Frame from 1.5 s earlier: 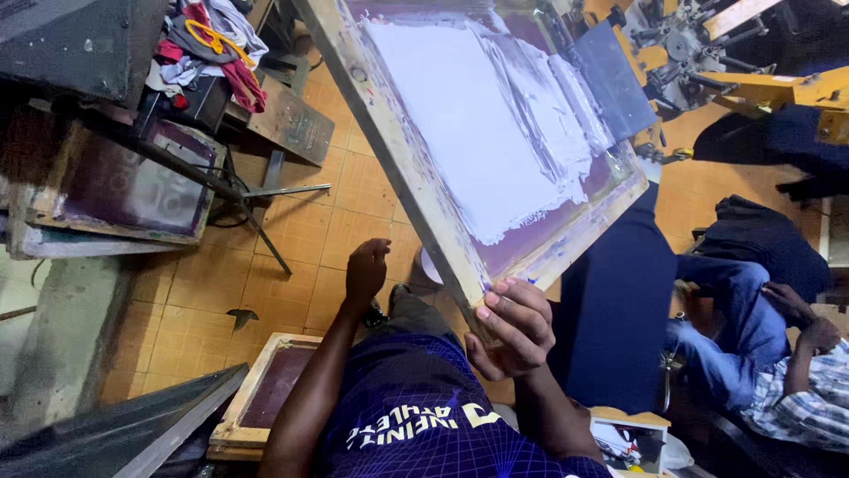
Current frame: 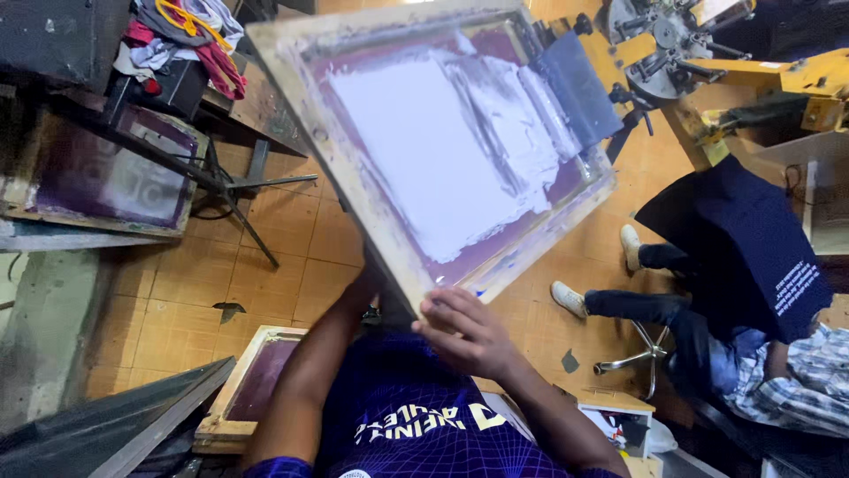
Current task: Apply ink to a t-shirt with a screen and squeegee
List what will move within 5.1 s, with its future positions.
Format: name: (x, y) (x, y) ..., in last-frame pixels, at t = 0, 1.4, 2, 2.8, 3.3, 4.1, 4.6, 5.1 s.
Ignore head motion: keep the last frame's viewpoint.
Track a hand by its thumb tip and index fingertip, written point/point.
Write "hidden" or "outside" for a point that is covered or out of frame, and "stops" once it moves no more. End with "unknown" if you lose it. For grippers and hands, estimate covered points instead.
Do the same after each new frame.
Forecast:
wooden printing screen with white ink: (438, 143) (421, 177) (422, 173) (426, 170) (423, 166) stops
dark gray squeegee: (577, 90) (510, 116) (381, 136) (423, 211) (413, 169) (389, 128) (425, 211) (382, 136)
left hand: (372, 206)/(342, 189) (353, 251)/(355, 266) (354, 253)/(361, 270) (356, 252)/(364, 267) (350, 248)/(360, 262) (357, 255)/(364, 270) stops
right hand: (426, 336)/(415, 329) (511, 135)/(525, 125) (375, 139)/(365, 131) (434, 203)/(419, 195) (417, 170)/(402, 170) (391, 135)/(375, 131) (443, 216)/(427, 204) (386, 140)/(372, 140)

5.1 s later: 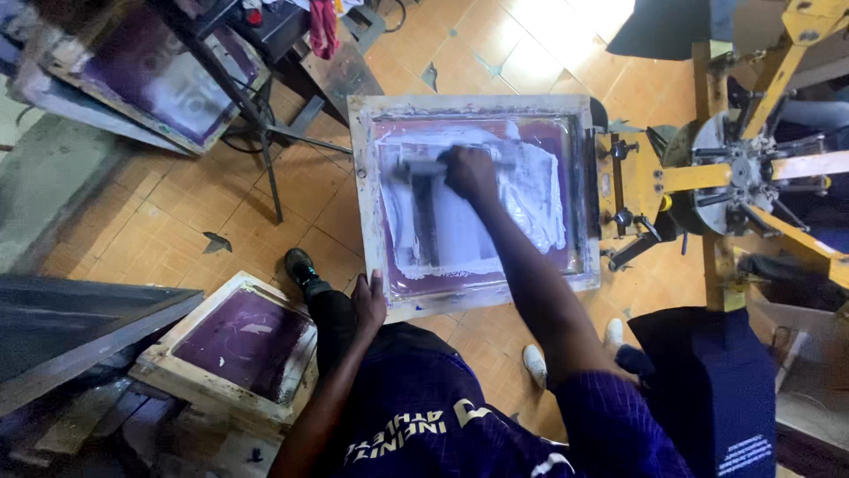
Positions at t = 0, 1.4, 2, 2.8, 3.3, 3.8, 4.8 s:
wooden printing screen with white ink: (475, 204) (500, 206) (494, 204) (494, 214) (508, 196) (591, 175) (591, 167)
dark gray squeegee: (455, 167) (495, 219) (509, 223) (606, 201) outside stops
navy t-shirt: hidden hidden hidden hidden hidden (441, 200) (741, 56)
yellow rotary press carousel: (736, 174) (736, 174) (736, 174) (736, 174) (736, 174) (816, 174) (843, 184)
left hand: (376, 269)/(375, 281) (392, 276)/(391, 317) (401, 278)/(387, 310) (394, 285)/(390, 305) (388, 272)/(398, 280) (422, 261)/(417, 237) (402, 187)/(401, 180)
right hand: (453, 169)/(440, 162) (486, 215)/(471, 198) (485, 213)/(470, 200) (596, 203)/(616, 183) (428, 345)/(430, 316) (490, 383)/(495, 396) (487, 377)/(487, 375)

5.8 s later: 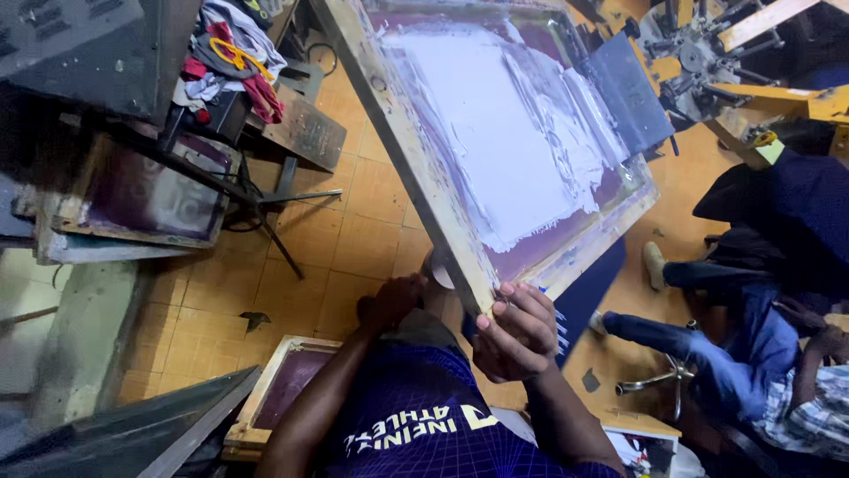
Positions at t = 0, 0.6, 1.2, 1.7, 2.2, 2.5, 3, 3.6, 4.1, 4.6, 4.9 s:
wooden printing screen with white ink: (491, 133) (490, 136) (465, 186) (454, 196) (447, 207) (455, 203) stops
dark gray squeegee: (627, 96) (627, 96) (627, 96) (627, 96) (543, 166) (497, 153) (378, 201) (430, 230) (429, 244) (412, 171) (401, 192)
navy t-shirt: (584, 292) (414, 248) hidden hidden hidden hidden hidden hidden hidden hidden hidden
left hand: (423, 284)/(420, 286) (403, 220)/(379, 204) (399, 232)/(389, 225) (378, 271)/(383, 270) (375, 273)/(382, 282) (379, 271)/(382, 282) (380, 272)/(386, 282) stops
right hand: (472, 321)/(476, 326) (476, 343)/(480, 335) (415, 347)/(413, 342) (459, 259)/(452, 252) (530, 164)/(543, 151) (499, 136)/(503, 133) (401, 177)/(379, 178) (460, 196)/(440, 200) (458, 227)/(432, 218) (430, 159)/(421, 150) (429, 187)/(412, 183)

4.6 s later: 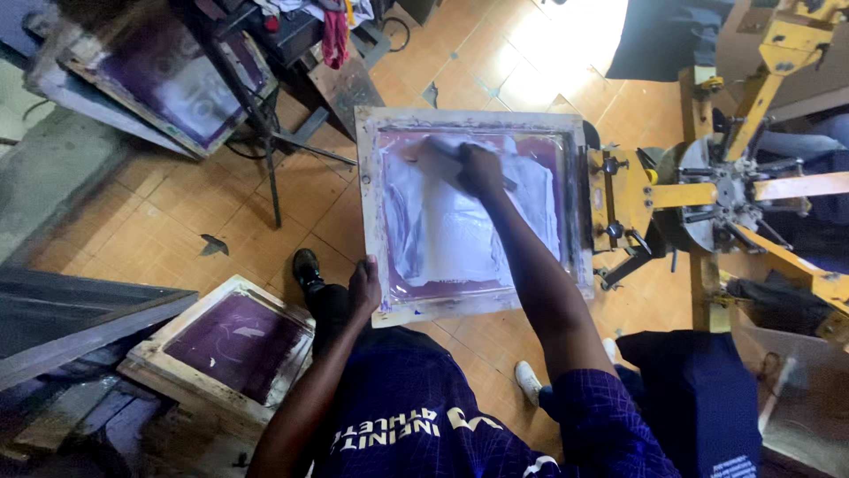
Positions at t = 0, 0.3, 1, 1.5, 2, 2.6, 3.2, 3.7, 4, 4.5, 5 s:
wooden printing screen with white ink: (475, 215) (472, 216) (476, 213) (467, 206) (473, 210) (467, 207) (471, 206) (471, 201) (486, 206) (487, 204) (491, 209)
dark gray squeegee: (464, 165) (455, 180) (470, 150) (478, 265) (460, 150) (460, 266) (450, 171) (468, 245) (479, 142) (489, 254) (497, 143)
left hand: (371, 253)/(375, 269) (367, 254)/(371, 270) (371, 261)/(370, 275) (370, 264)/(362, 275) (367, 254)/(368, 270) (367, 259)/(366, 272) (366, 267)/(367, 283) (374, 262)/(362, 284) (383, 265)/(378, 290) (389, 266)/(384, 291) (394, 270)/(387, 296)
right hand: (464, 168)/(460, 156) (453, 193)/(439, 182) (461, 160)/(445, 146) (452, 280)/(440, 270) (455, 157)/(442, 145) (466, 273)/(452, 255) (448, 182)/(435, 170) (467, 249)/(454, 228) (477, 151)/(463, 126) (467, 261)/(454, 238) (482, 150)/(465, 129)

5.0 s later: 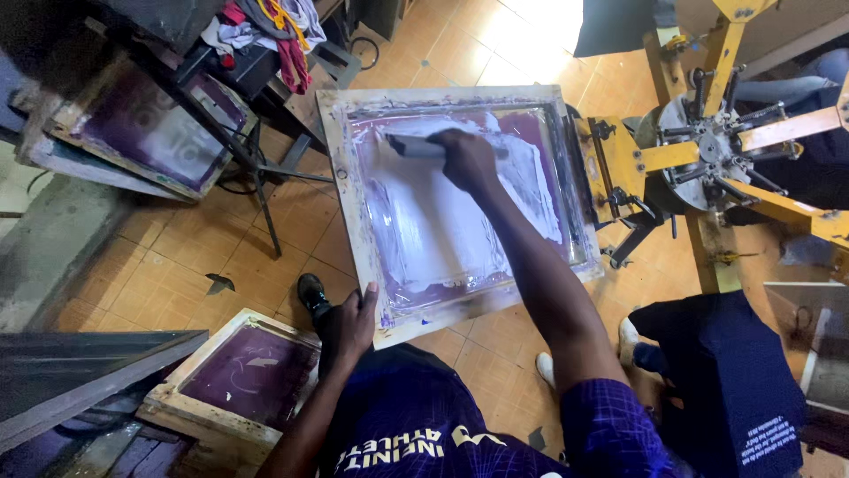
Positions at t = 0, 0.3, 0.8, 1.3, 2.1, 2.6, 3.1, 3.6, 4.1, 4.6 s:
wooden printing screen with white ink: (460, 210) (456, 207) (451, 207) (461, 200) (517, 151) (503, 148) (501, 159) (505, 160) (499, 164) (468, 197)
dark gray squeegee: (444, 149) (438, 211) (570, 194) (618, 152) stops
navy t-shirt: hidden hidden hidden hidden (400, 204) (585, 21) stops
navy t-shirt: (723, 378) (723, 378) (723, 378) (723, 378) (723, 378) (723, 378) (723, 378) (723, 378) (402, 265) hidden
yellow rotary press carousel: (706, 151) (706, 151) (706, 151) (706, 151) (686, 131) (697, 131) (697, 131) (697, 131) (710, 148) (702, 153)
left hand: (375, 282)/(375, 309) (372, 279)/(372, 305) (375, 280)/(374, 304) (365, 276)/(379, 298) (395, 283)/(392, 251) (373, 191)/(367, 177) (381, 257)/(382, 258) (404, 290)/(403, 292) (392, 233)/(376, 211) (361, 215)/(357, 196)
right hand: (447, 156)/(427, 139) (442, 221)/(425, 203) (563, 203)/(569, 182) (437, 308)/(442, 272) (471, 370)/(484, 365) (451, 362)/(457, 355) (436, 354)/(445, 346) (430, 352)/(442, 344) (438, 363)/(437, 352) (392, 368)/(384, 361)

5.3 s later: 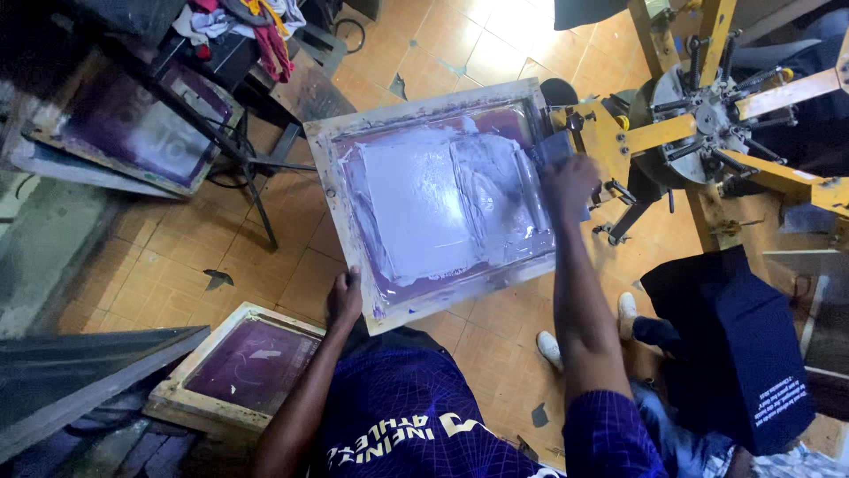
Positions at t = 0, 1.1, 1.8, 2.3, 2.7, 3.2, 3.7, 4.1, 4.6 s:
wooden printing screen with white ink: (435, 202) (445, 201) (444, 198) (446, 199) (444, 195) (441, 189) (441, 185) (437, 186) (448, 190)
dark gray squeegee: (557, 173) (417, 235) (422, 179) (432, 203) (417, 197) (428, 188) (410, 189) (434, 235) (427, 123)
left hand: (357, 266)/(356, 280) (357, 263)/(359, 276) (356, 263)/(357, 277) (357, 261)/(362, 275) (356, 260)/(360, 274) (356, 266)/(361, 281) (357, 272)/(359, 291) (356, 267)/(360, 283) (368, 279)/(367, 306)
right hand: (543, 166)/(566, 160) (427, 232)/(415, 230) (431, 184)/(416, 174) (447, 210)/(433, 191) (427, 202)/(412, 192) (440, 201)/(426, 182) (421, 193)/(405, 187) (446, 247)/(429, 230) (438, 132)/(413, 112)

